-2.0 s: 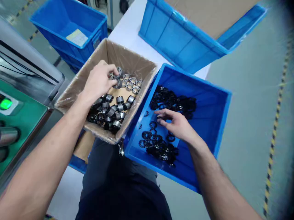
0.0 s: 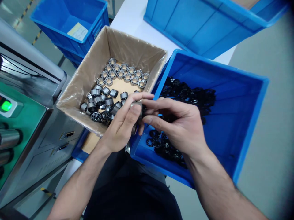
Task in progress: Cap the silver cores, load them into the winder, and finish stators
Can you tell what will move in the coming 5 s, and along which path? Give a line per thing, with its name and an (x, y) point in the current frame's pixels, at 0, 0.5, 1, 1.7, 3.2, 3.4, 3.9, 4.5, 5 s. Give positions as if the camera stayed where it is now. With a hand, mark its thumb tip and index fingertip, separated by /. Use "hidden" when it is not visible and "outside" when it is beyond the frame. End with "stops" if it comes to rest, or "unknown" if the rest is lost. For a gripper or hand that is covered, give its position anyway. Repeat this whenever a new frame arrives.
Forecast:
silver stator core: (137, 110) (136, 121) (136, 109) (139, 110) (138, 112) (138, 113) (128, 108) hidden hidden
silver stator core: (134, 128) (133, 127) (132, 126) (134, 127) (133, 128) (134, 128) (123, 118) (111, 106) (128, 113)
black plastic end cap: (143, 111) (145, 121) hidden hidden hidden hidden (120, 108) hidden hidden
black plastic end cap: (166, 117) (163, 118) (150, 110) (146, 112) (144, 113) (144, 115) (136, 107) hidden hidden
left hand: (142, 104)/(152, 104) (166, 127)/(150, 123) (135, 97)/(144, 103) (139, 100)/(149, 100) (142, 99)/(153, 97) (141, 101)/(154, 98) (143, 108)/(140, 99) (127, 109)/(112, 100) (128, 95)/(139, 112)
right hand: (139, 117)/(143, 105) (167, 106)/(155, 94) (148, 108)/(144, 97) (147, 107)/(143, 109) (151, 109)/(146, 113) (148, 111)/(147, 115) (154, 101)/(144, 96) (148, 121)/(147, 115) (161, 105)/(164, 100)

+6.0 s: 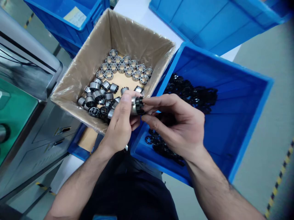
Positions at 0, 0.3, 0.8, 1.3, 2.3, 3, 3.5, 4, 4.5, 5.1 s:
silver stator core: (133, 106) (135, 107) (137, 108) (139, 110) (135, 102) (131, 104) (129, 105) hidden hidden hidden
black plastic end cap: (140, 106) (142, 107) (143, 108) (145, 110) hidden hidden (121, 105) hidden hidden hidden
black plastic end cap: (165, 118) (168, 118) (166, 116) (169, 117) (156, 109) (149, 111) (137, 105) hidden hidden hidden
left hand: (128, 89)/(141, 103) (131, 92)/(143, 99) (137, 96)/(145, 103) (140, 100)/(148, 104) (141, 91)/(144, 92) unknown
right hand: (138, 118)/(141, 104) (137, 114)/(143, 97) (136, 118)/(143, 99) (135, 121)/(143, 105) (155, 104)/(153, 100) (146, 108)/(147, 110) (179, 92)/(177, 78) (154, 131)/(150, 119) (156, 130)/(148, 126) (159, 121)/(150, 114)

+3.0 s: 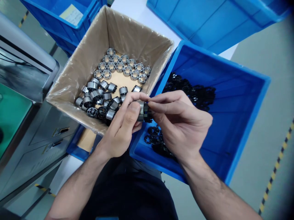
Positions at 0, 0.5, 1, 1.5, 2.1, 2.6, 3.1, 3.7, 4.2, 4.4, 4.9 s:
silver stator core: hidden hidden hidden hidden (126, 84) (132, 107) (134, 110) (124, 110) (127, 102) (127, 109) (132, 110)
silver stator core: hidden hidden hidden hidden (122, 104) (129, 126) (132, 128) (128, 124) (124, 121) (126, 123) (130, 127)
black plastic end cap: (147, 112) (136, 105) hidden hidden hidden hidden hidden hidden hidden hidden hidden
black plastic end cap: hidden hidden hidden hidden (163, 129) (139, 108) (141, 110) (128, 105) (133, 107) (120, 109) (124, 107)
black plastic end cap: hidden hidden hidden hidden (175, 136) (151, 116) (151, 118) (163, 123) (157, 121) (153, 123) (144, 114)
black plastic end cap: hidden hidden hidden hidden (187, 131) (159, 110) (158, 112) (173, 117) (166, 114) (162, 119) (152, 114)
right hand: (145, 108)/(145, 110) (178, 92)/(176, 77) (153, 130)/(149, 118) (155, 129)/(147, 125) (158, 122)/(149, 115) (139, 103)/(144, 102) (136, 107)/(146, 108) (141, 108)/(173, 105) (140, 108)/(175, 111) (138, 114)/(165, 114) (143, 111)/(150, 109)

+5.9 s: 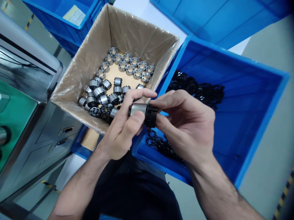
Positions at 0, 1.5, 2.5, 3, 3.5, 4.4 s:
silver stator core: hidden (131, 109) (118, 104) (130, 106) (132, 109) (133, 109)
black plastic end cap: (154, 117) (139, 108) hidden hidden hidden hidden
black plastic end cap: hidden hidden hidden (180, 106) (138, 109) (140, 109)
left hand: (147, 109)/(154, 96) (128, 96)/(141, 97) (103, 67)/(124, 91) (130, 89)/(143, 102) (128, 92)/(143, 93) (133, 95)/(144, 99)
right hand: (143, 113)/(155, 111) (129, 121)/(141, 101) (148, 132)/(149, 125) (168, 109)/(169, 103) (130, 123)/(139, 98) (133, 123)/(140, 107)

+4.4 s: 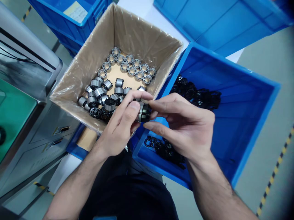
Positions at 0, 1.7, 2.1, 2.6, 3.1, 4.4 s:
silver stator core: hidden hidden (123, 59) (137, 111) (140, 115) (142, 120)
silver stator core: hidden hidden (127, 79) (136, 128) (137, 134) (138, 138)
black plastic end cap: hidden hidden (164, 133) (152, 116) (149, 118) (150, 124)
left hand: (140, 98)/(149, 102) (120, 70)/(114, 69) (130, 76)/(129, 64) (135, 95)/(145, 109) (141, 108)/(159, 97) (144, 108)/(158, 110)
right hand: (138, 126)/(147, 110) (148, 144)/(142, 141) (161, 136)/(156, 124) (144, 118)/(153, 104) (151, 115)/(153, 113) (154, 117)/(150, 123)

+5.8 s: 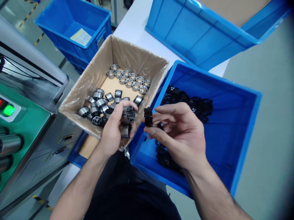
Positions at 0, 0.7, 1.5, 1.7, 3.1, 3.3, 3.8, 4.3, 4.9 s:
silver stator core: (128, 114) (133, 120) hidden hidden hidden hidden hidden hidden hidden
silver stator core: (124, 130) (130, 137) (119, 112) (130, 117) (142, 136) (134, 135) (136, 116) (137, 121) (125, 118)
black plastic end cap: (148, 117) (139, 121) hidden hidden hidden hidden hidden hidden hidden
black plastic end cap: hidden hidden (152, 134) (170, 126) (145, 129) (139, 129) (144, 116) (131, 117) (119, 118)
black plastic end cap: hidden hidden hidden hidden hidden (160, 136) (157, 123) (144, 123) (132, 118)
left hand: (123, 100)/(135, 112) (133, 114)/(145, 116) (132, 110)/(124, 105) (121, 91)/(151, 107) (169, 148)/(154, 134) (161, 141)/(147, 137) (140, 110)/(147, 109) (137, 110)/(147, 116) (135, 122)/(131, 116)
right hand: (140, 130)/(154, 114) (136, 132)/(136, 117) (148, 135)/(147, 129) (160, 134)/(170, 115) (216, 145)/(207, 137) (164, 135)/(167, 125) (146, 135)/(159, 111) (141, 135)/(140, 120) (157, 116)/(156, 104)

